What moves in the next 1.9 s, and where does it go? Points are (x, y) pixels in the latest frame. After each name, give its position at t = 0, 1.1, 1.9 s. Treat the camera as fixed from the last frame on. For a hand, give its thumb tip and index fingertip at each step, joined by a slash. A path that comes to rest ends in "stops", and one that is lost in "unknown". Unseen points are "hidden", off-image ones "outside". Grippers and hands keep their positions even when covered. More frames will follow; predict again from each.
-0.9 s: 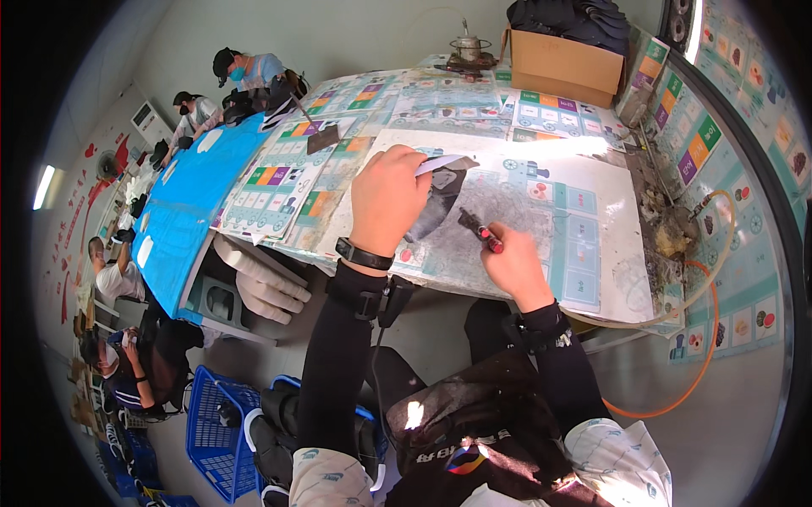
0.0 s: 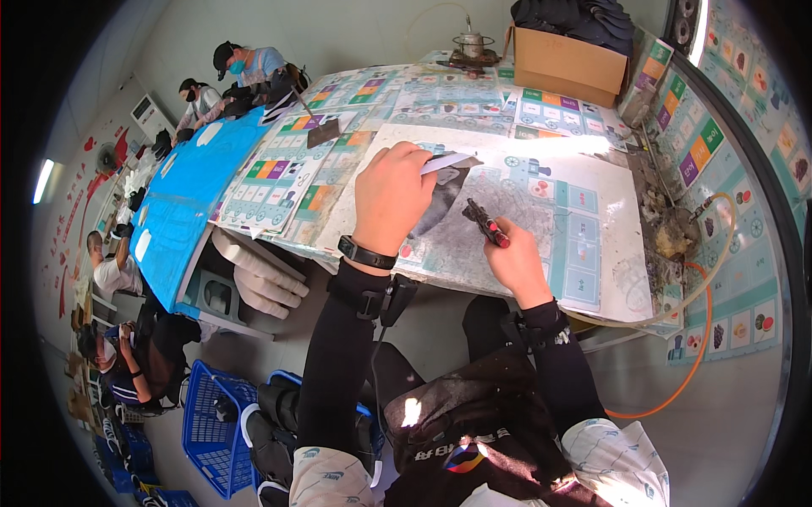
black and gray shoe upper with white lining: (441, 193) (442, 196) (381, 244)
red and black glue spray gun: (487, 224) (471, 237) (592, 215)
left hand: (430, 167)/(427, 156) (429, 171)/(427, 159) (298, 232)/(302, 242)
right hand: (492, 236)/(493, 231) (479, 251)/(476, 241) (593, 220)/(604, 196)

